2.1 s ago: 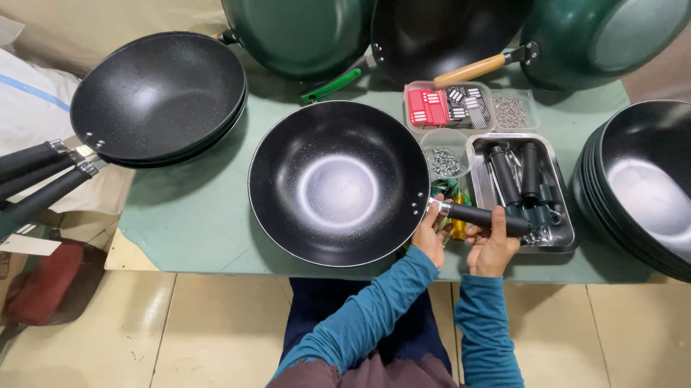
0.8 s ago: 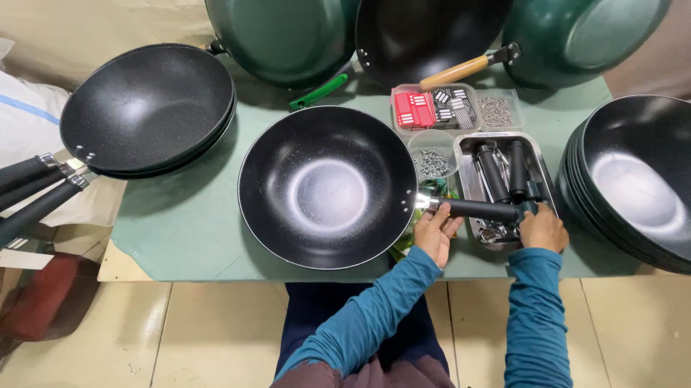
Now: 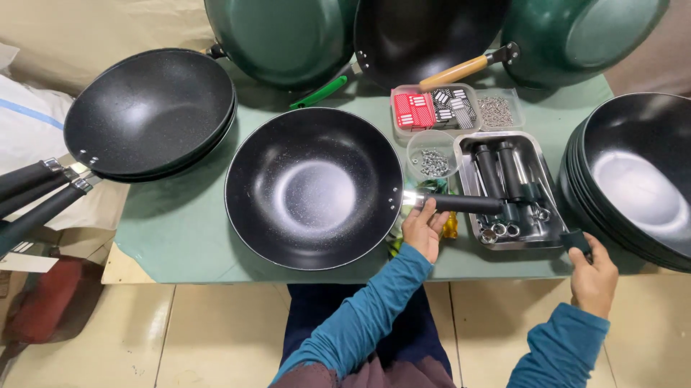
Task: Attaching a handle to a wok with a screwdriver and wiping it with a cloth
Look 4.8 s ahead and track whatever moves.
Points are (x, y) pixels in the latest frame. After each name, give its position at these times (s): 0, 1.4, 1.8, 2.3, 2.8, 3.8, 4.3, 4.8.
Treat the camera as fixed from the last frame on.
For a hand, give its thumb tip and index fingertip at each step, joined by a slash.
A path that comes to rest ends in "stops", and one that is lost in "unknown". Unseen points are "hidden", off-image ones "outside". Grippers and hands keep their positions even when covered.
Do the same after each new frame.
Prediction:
black speckled wok with black handle: (314, 189) (289, 195) stops
dark green handle end cap with eye bolt: (574, 241) (507, 213) (489, 206) (489, 209) (490, 207) (487, 201) stops
left hand: (432, 202)/(430, 198) (406, 204)/(405, 202) (407, 204)/(405, 202) (406, 203)/(405, 201) (406, 201)/(405, 200) (406, 201)/(405, 198) (406, 200)/(405, 199) (392, 198)/(397, 191)
right hand: (574, 250)/(584, 234) (514, 222)/(502, 200) (499, 219)/(483, 193) (512, 213)/(490, 202) (507, 208)/(508, 199) (505, 202)/(510, 195) (500, 199)/(507, 191) (500, 198)/(505, 189)

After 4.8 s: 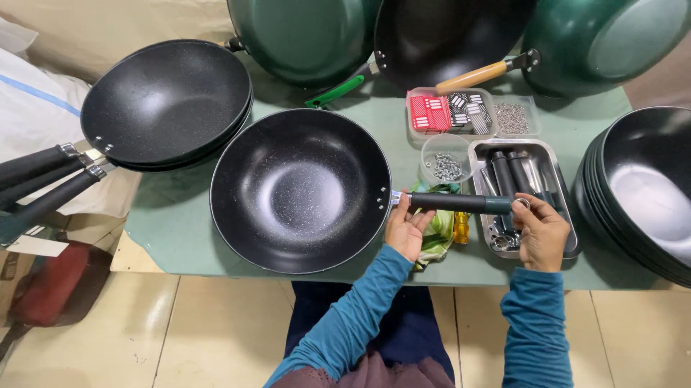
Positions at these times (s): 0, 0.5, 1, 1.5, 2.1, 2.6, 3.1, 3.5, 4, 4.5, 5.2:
right hand: (514, 203)/(519, 195) (521, 212)/(520, 186) (523, 204)/(519, 198) (520, 217)/(521, 189) (513, 216)/(515, 186) (518, 205)/(511, 199) (510, 220)/(506, 189) (504, 212)/(498, 189) (510, 213)/(498, 196) (510, 198)/(508, 198) (511, 209)/(500, 187)

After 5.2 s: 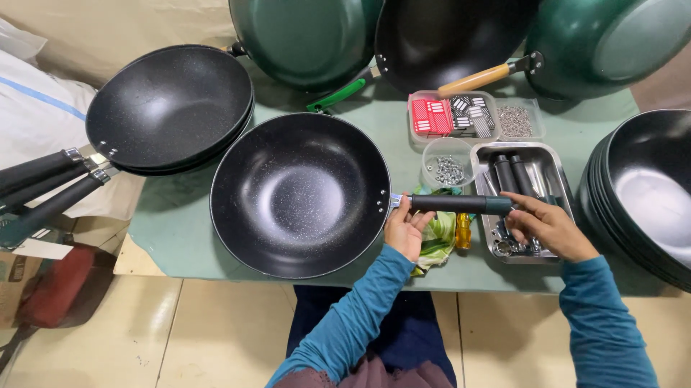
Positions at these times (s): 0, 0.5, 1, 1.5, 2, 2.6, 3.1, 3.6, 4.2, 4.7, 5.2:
right hand: (514, 214)/(503, 192) (515, 201)/(520, 204) (509, 210)/(507, 199) (517, 214)/(508, 206) (518, 205)/(514, 199) (512, 213)/(521, 230) (510, 227)/(515, 199) (515, 212)/(508, 204) (515, 217)/(511, 201) (504, 231)/(510, 195) (511, 206)/(514, 224)

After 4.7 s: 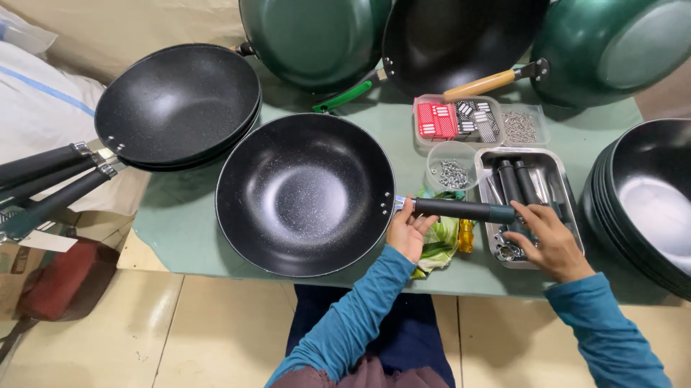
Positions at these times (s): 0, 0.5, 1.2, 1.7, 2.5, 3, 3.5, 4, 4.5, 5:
left hand: (409, 201)/(413, 198) (408, 202)/(412, 198) (407, 203)/(412, 200) (408, 202)/(413, 201) (408, 201)/(411, 200) (407, 201)/(412, 198) (408, 201)/(411, 198) (407, 202)/(413, 198) (462, 203)/(473, 200) (475, 127)/(485, 120)
right hand: (508, 237)/(516, 201) (515, 212)/(519, 230) (519, 225)/(515, 219) (521, 215)/(515, 218) (515, 226)/(520, 207) (517, 223)/(517, 209) (518, 218)/(517, 208) (519, 218)/(519, 209) (537, 199)/(534, 191) (496, 123)/(498, 122)

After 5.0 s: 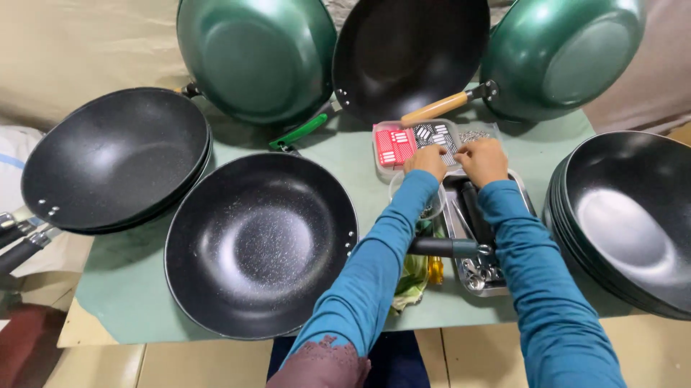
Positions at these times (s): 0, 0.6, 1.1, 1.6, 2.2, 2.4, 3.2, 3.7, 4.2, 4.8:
black patterned hang tag with white back: hidden hidden (449, 148) (461, 150) (457, 154) (459, 153) (458, 151) (451, 140) (455, 145) (458, 159)
small metal ball chain: hidden hidden hidden hidden hidden (495, 139) (508, 123) (467, 144) (494, 125) (511, 132)
left hand: (438, 159)/(448, 151) (440, 167)/(442, 158) (436, 133)/(433, 138) (453, 151)/(463, 136) (450, 154)/(457, 140) (452, 154)/(458, 138) (452, 153)/(455, 136) (444, 144)/(446, 129) (447, 149)/(450, 134) (453, 163)/(453, 144)
right hand: (458, 155)/(460, 153) (444, 156)/(454, 158) (455, 148)/(459, 146) (485, 145)/(487, 142) (486, 142)/(488, 140) (501, 129)/(501, 128) (538, 96)/(540, 95) (460, 143)/(468, 139) (493, 111)/(497, 118) (513, 116)/(512, 122)

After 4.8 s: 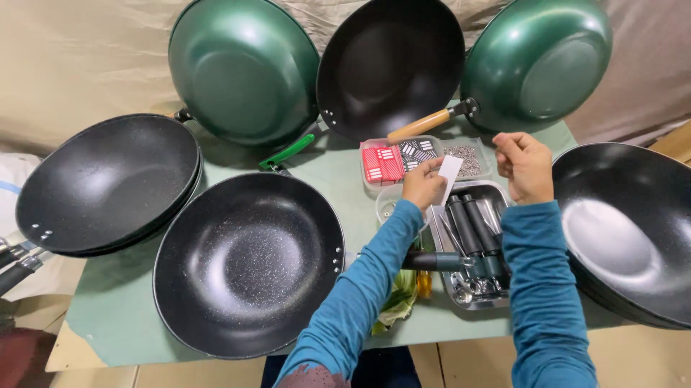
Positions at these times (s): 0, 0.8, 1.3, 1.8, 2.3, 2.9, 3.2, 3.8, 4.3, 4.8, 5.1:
black patterned hang tag with white back: (448, 176) (419, 338) (418, 340) (411, 338) (405, 344) (398, 338) (413, 349) outside (383, 361) stops
small metal ball chain: (497, 149) (431, 319) (425, 335) (449, 318) (428, 328) (423, 331) (421, 334) (410, 368) (425, 349) (395, 343) (389, 332)
left hand: (443, 181)/(443, 161) (423, 317)/(425, 304) (420, 340)/(424, 328) (411, 328)/(414, 317) (408, 330)/(414, 317) (397, 322)/(406, 312) (404, 352)/(413, 342) outside (389, 351)/(392, 340) (385, 341)/(402, 323) (376, 336)/(396, 323)
right hand: (498, 133)/(497, 139) (430, 317)/(436, 313) (428, 333)/(427, 333) (458, 322)/(448, 296) (438, 326)/(454, 286) (449, 320)/(440, 304) (422, 328)/(411, 333) (407, 364)/(399, 359) (453, 339)/(449, 334) (399, 344)/(402, 331) (396, 339)/(404, 325)

